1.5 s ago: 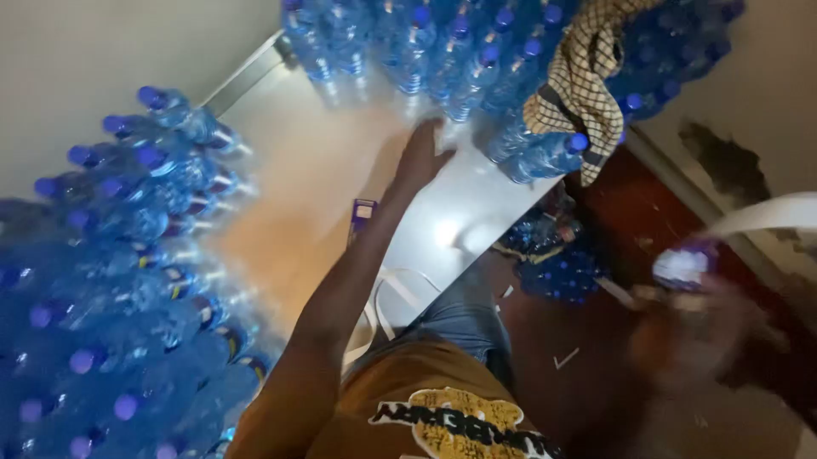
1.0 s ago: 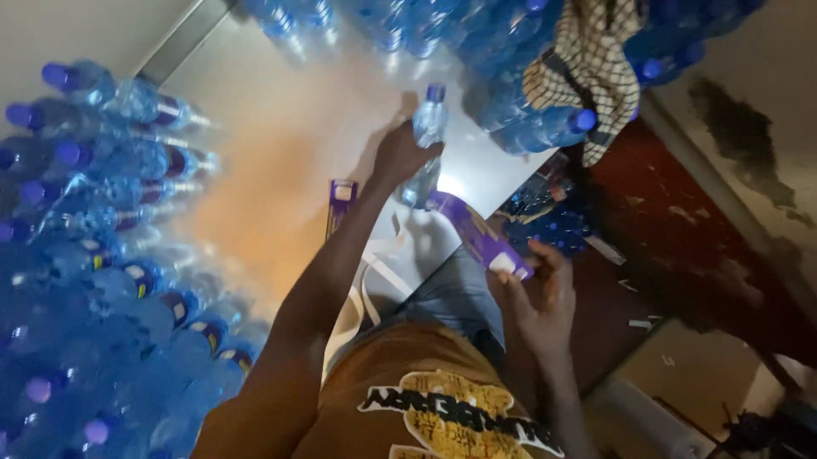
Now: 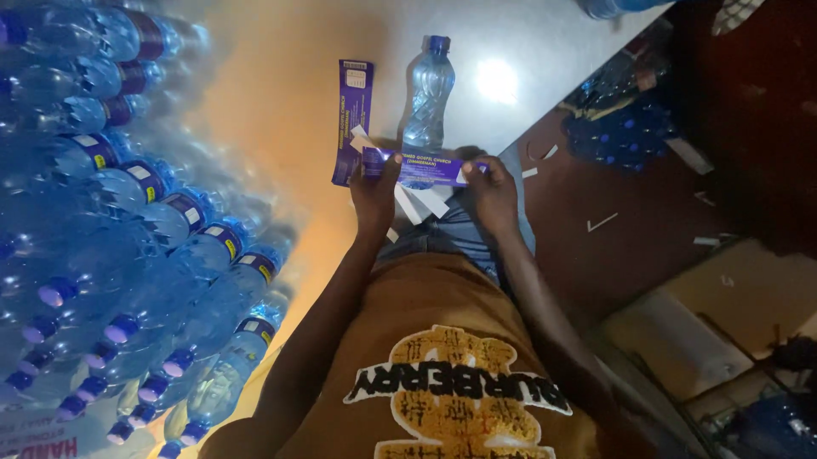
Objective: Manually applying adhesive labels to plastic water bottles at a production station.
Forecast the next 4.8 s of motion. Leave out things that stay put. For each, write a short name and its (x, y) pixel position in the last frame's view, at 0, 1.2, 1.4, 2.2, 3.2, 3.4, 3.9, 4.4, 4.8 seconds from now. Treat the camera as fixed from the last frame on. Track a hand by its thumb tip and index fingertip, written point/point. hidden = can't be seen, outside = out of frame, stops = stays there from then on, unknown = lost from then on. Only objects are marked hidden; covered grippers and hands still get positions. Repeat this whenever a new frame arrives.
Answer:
clear blue-capped water bottle: (428, 108) (428, 108) (428, 108) (382, 128) (462, 208) (459, 216) (290, 138) (66, 17) (79, 25)
purple adhesive label: (423, 166) (424, 160) (421, 159) (388, 164) (418, 222) (423, 229) (317, 154) hidden hidden
purple adhesive label: (352, 117) (352, 117) (352, 117) (352, 117) (352, 117) (352, 117) (352, 117) (352, 117) (342, 138)
left hand: (403, 153)/(393, 162) (400, 142)/(395, 153) (395, 139)/(394, 150) (374, 157)/(384, 147) (410, 219)/(394, 181) (397, 202)/(401, 200) (267, 181)/(266, 172) (283, 213)/(289, 206) (287, 195)/(294, 190)
right hand: (465, 163)/(468, 164) (454, 148)/(455, 156) (446, 148)/(448, 152) (400, 186)/(402, 149) (560, 164)/(495, 106) (554, 126)/(487, 96) (315, 130)/(314, 77) (131, 11)/outside (335, 46)/(323, 45)

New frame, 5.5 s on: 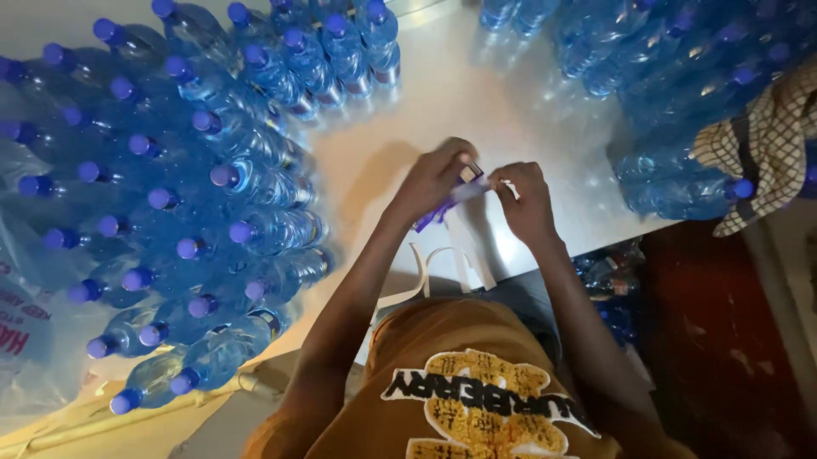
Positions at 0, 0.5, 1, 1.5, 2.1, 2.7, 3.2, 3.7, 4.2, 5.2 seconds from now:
purple adhesive label: (457, 195) (497, 192) (493, 201) (486, 213) (405, 187) (456, 196) (438, 189) (415, 180) (472, 157) (580, 277)
white backing paper strip: hidden hidden hidden hidden (462, 219) (531, 173) stops
left hand: (470, 155)/(477, 150) (492, 178)/(487, 170) (494, 184)/(483, 187) (488, 188)/(488, 190) (332, 164)/(335, 167) (456, 189)/(455, 167) (437, 173)/(427, 169) (395, 166)/(384, 177) (496, 213)/(497, 176) (649, 192)/(650, 162)
right hand: (492, 182)/(486, 178) (511, 189)/(506, 186) (503, 194)/(498, 196) (501, 195)/(497, 200) (484, 181)/(483, 182) (472, 187)/(471, 183) (462, 173)/(455, 170) (492, 203)/(486, 203) (542, 227)/(522, 204) (653, 290)/(650, 283)

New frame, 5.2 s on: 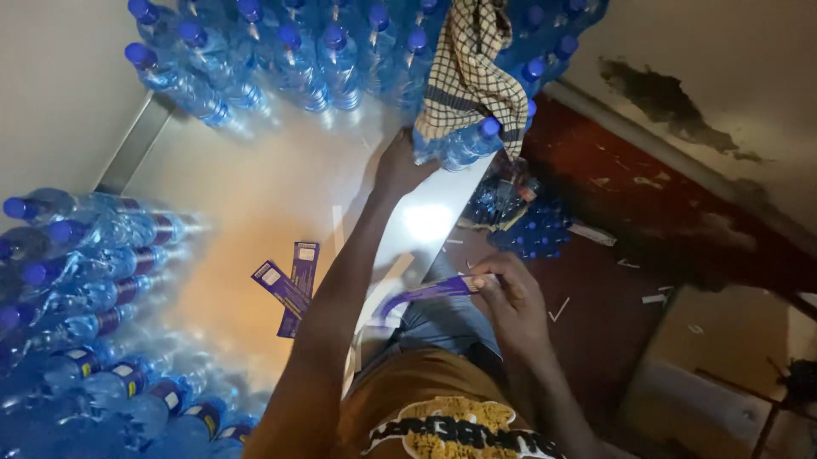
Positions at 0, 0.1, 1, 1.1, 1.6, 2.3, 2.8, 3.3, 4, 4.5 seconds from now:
clear blue-capped water bottle: (428, 138) (403, 180) (364, 241) (364, 241) (364, 241) (364, 241) (364, 241) (326, 264) (330, 249) (359, 263)
purple adhesive label: (431, 291) (414, 291) (385, 277) (386, 277) (384, 276) (383, 279) (367, 285) (340, 292) (309, 297) (338, 314)
left hand: (442, 160)/(425, 133) (424, 189)/(401, 170) (364, 281)/(359, 289) (365, 283)/(359, 292) (364, 277)/(360, 283) (364, 278)/(357, 278) (347, 275)/(342, 276) (353, 301)/(356, 293) (338, 297)/(303, 283) (357, 315)/(324, 303)
right hand: (475, 277)/(471, 270) (457, 277)/(459, 263) (409, 264)/(413, 259) (408, 261)/(411, 257) (412, 257)/(416, 256) (414, 259)/(418, 257) (388, 270)/(390, 265) (334, 276)/(330, 269) (336, 233)/(322, 230) (402, 218)/(339, 230)

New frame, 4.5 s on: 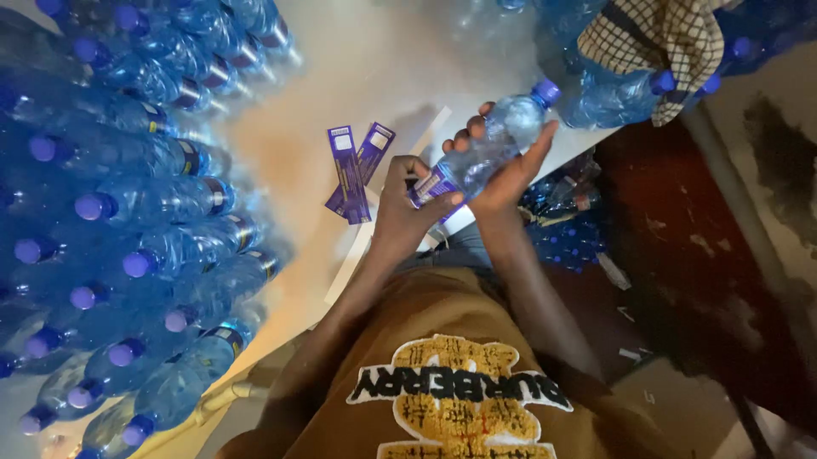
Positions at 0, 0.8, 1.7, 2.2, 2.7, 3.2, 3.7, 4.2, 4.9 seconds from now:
clear blue-capped water bottle: (488, 150) (364, 107) (174, 113) (174, 113) (174, 113) (174, 113) hidden hidden hidden
purple adhesive label: (437, 191) (342, 151) hidden hidden hidden hidden hidden hidden hidden
purple adhesive label: (349, 173) (349, 173) (349, 173) (352, 180) (368, 154) (395, 207) (134, 355) (200, 387) (257, 396)
left hand: (459, 199)/(425, 176) (308, 163)/(314, 164) (304, 207)/(303, 206) (292, 189)/(291, 187) (358, 145)/(345, 135) (390, 208)/(392, 202) (86, 413)/(43, 419) (148, 425)/(139, 434) (229, 432)/(218, 433)
right hand: (555, 127)/(484, 109) (344, 128)/(352, 96) (248, 124)/(233, 96) (353, 141)/(352, 138) (399, 150)/(392, 134) (417, 214)/(413, 209) (389, 263)/(382, 263) (381, 310)/(372, 275) (360, 333)/(344, 314)

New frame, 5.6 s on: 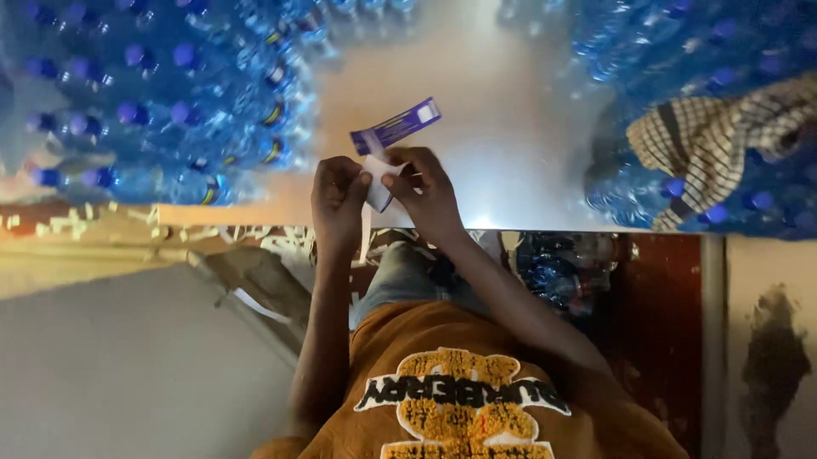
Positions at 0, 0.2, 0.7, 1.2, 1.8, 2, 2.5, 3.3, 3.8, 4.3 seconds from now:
clear blue-capped water bottle: hidden hidden hidden hidden (659, 195) (658, 195) (496, 172) (490, 156) stops
purple adhesive label: (380, 180) (402, 139) (320, 185) (380, 206) (735, 306) (752, 282) (541, 197) (482, 189) (480, 186) (476, 185)
left hand: (361, 173)/(353, 168) (375, 159)/(365, 155) (348, 150)/(338, 129) (388, 182)/(391, 171) (429, 219)/(418, 192) (611, 229)/(628, 171) (490, 203)/(475, 170) (465, 177)/(453, 185) stops
right hand: (383, 178)/(391, 151) (395, 166)/(444, 121) (347, 150)/(342, 147) (398, 187)/(398, 184) (774, 374)/(763, 358) (667, 366)/(676, 350) (533, 238)/(557, 232) (505, 203)/(499, 211) (506, 198)/(499, 207) (498, 195)/(491, 205)

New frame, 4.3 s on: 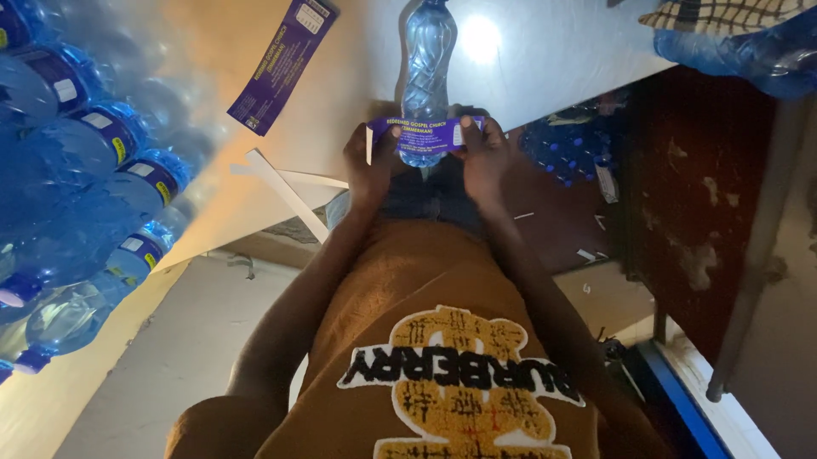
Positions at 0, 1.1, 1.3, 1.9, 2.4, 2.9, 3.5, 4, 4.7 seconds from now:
clear blue-capped water bottle: (426, 78) (367, 96) (370, 102) (428, 145) (345, 143) outside outside hidden hidden
purple adhesive label: (425, 135) (360, 142) (350, 152) (388, 211) (338, 223) hidden hidden hidden hidden
purple adhesive label: (283, 65) (283, 65) (283, 65) (283, 65) (283, 65) (283, 65) (279, 82) (285, 63) (306, 146)
left hand: (400, 122)/(391, 136) (345, 134)/(359, 141) (337, 150)/(352, 149) (366, 199)/(356, 181) (320, 216)/(298, 159) (158, 165)/(180, 150) (239, 129)/(235, 118) (257, 137)/(240, 116) (251, 184)/(222, 167)
right hand: (462, 111)/(458, 125) (361, 69)/(358, 71) (375, 46)/(356, 55) (517, 89)/(426, 74) (376, 116)/(305, 87) outside outside (295, 10)/(297, 7) (304, 220)/(288, 180)

